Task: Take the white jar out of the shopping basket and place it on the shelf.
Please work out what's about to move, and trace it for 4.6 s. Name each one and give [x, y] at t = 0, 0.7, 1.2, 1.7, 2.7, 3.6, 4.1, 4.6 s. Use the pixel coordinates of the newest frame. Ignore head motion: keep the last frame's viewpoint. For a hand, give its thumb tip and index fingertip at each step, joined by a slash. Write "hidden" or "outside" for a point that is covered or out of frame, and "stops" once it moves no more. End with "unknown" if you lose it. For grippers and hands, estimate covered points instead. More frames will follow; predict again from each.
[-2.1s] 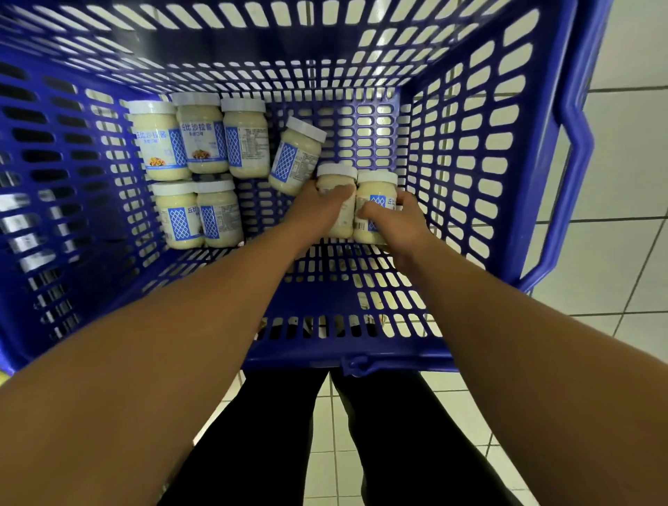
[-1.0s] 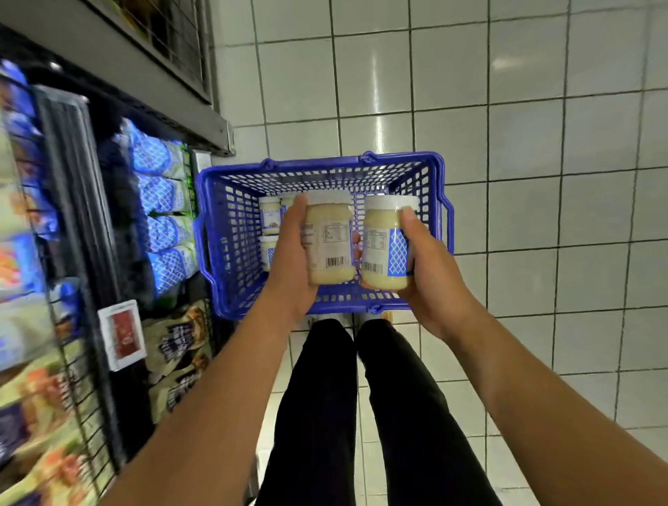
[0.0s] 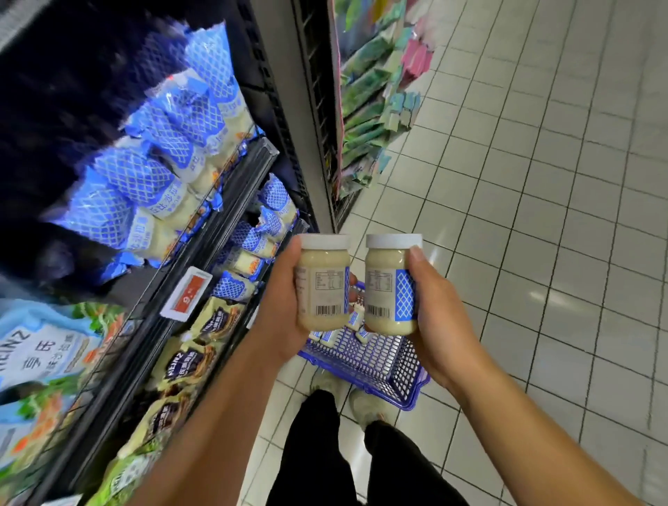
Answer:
white mayonnaise jar with blue label: [324, 282] outside outside hidden hidden hidden hidden hidden
white mayonnaise jar with blue label: [391, 284] outside hidden hidden hidden hidden hidden hidden
left hand: [302, 239]/[347, 255] outside unknown
right hand: [409, 250]/[374, 262] outside unknown

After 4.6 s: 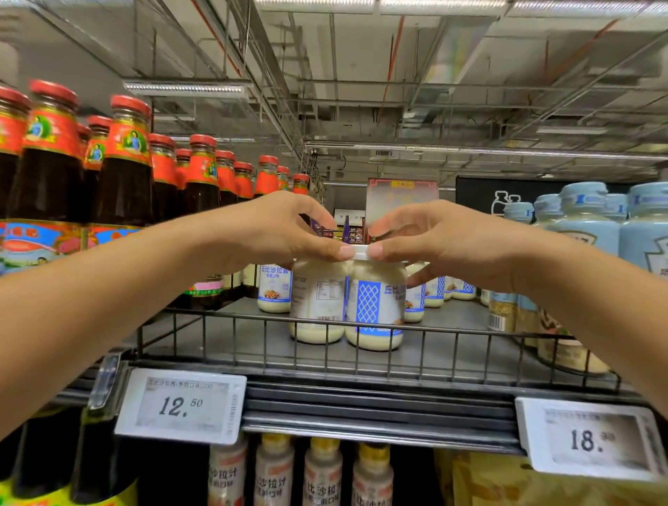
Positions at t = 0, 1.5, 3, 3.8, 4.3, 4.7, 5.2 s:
white mayonnaise jar with blue label: [318, 293] [297, 288] [275, 282] [275, 282] hidden hidden hidden
white mayonnaise jar with blue label: [376, 297] [347, 293] [309, 285] [309, 285] hidden hidden hidden
left hand: [359, 252]/[343, 229] [307, 259]/[313, 255] [319, 231]/[316, 208] outside unknown
right hand: [367, 259]/[362, 243] [352, 275]/[349, 264] [342, 248]/[353, 244] unknown

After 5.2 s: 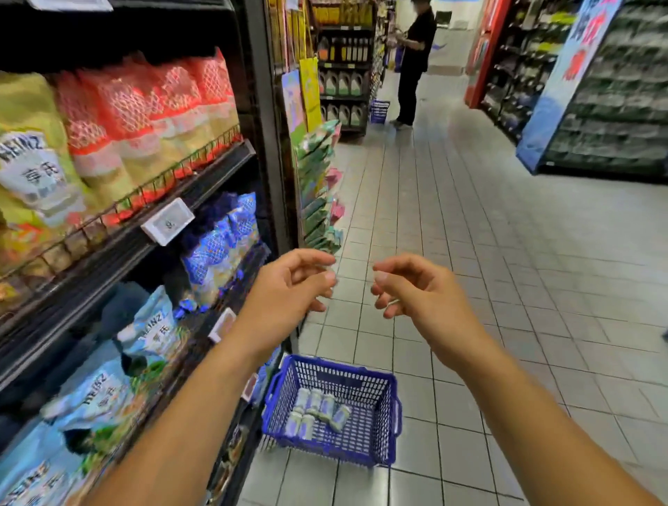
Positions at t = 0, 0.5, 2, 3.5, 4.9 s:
white mayonnaise jar with blue label: [327, 407] [327, 407] [327, 407] [333, 413] [320, 311]
white mayonnaise jar with blue label: [340, 417] [340, 417] [340, 417] [347, 421] [348, 307]
left hand: [331, 277]/[333, 263] [330, 299]/[331, 289] [329, 396]/[331, 393] [337, 413]/[334, 412] [312, 296]/[320, 304]
right hand: [376, 276]/[372, 272] [362, 302]/[361, 302] [344, 402]/[345, 403] [339, 423]/[348, 422] [347, 298]/[340, 305]

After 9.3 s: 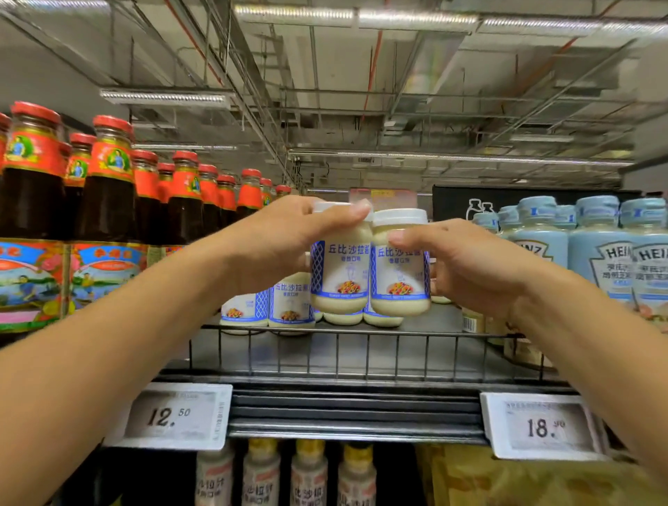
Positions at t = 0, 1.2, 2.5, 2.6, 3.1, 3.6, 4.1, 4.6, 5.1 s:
white mayonnaise jar with blue label: [341, 259] [340, 302] [336, 306] [336, 306] [336, 306] [336, 306] hidden hidden hidden
white mayonnaise jar with blue label: [400, 262] [392, 304] [386, 308] [386, 308] [386, 308] [386, 308] hidden hidden hidden
left hand: [370, 213]/[374, 235] [350, 287]/[353, 261] [437, 261]/[434, 250] [441, 261]/[439, 252] [475, 298]/[482, 293] outside unknown
right hand: [386, 243]/[368, 246] [394, 291]/[389, 267] [413, 263]/[417, 261] [432, 266]/[432, 265] [496, 314]/[491, 316] outside unknown

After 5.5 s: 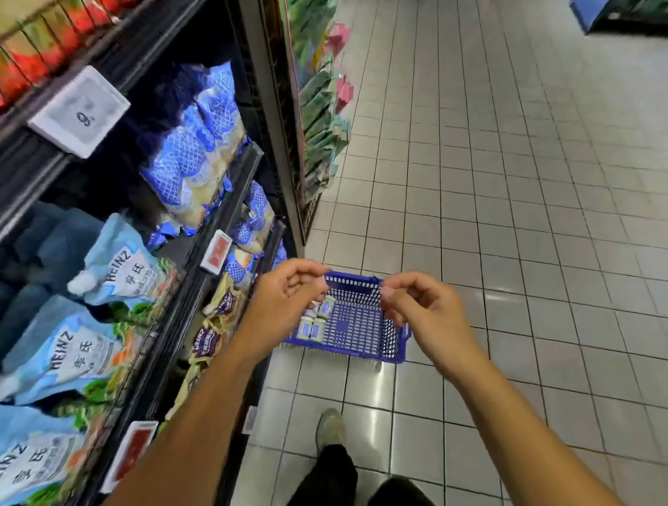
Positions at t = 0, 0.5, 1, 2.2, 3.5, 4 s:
white mayonnaise jar with blue label: [305, 328] [305, 328] [305, 328] [313, 332] [320, 278] [297, 251]
white mayonnaise jar with blue label: [327, 307] [327, 307] [327, 307] [324, 307] [345, 265] [332, 231]
left hand: [320, 282]/[326, 272] [302, 275]/[306, 270] [305, 289]/[308, 284] [319, 329]/[307, 329] [314, 258]/[322, 271] [283, 228]/[292, 237]
right hand: [384, 291]/[381, 293] [360, 273]/[356, 271] [352, 272]/[348, 271] [317, 301]/[335, 308] [345, 256]/[343, 262] [330, 219]/[322, 226]

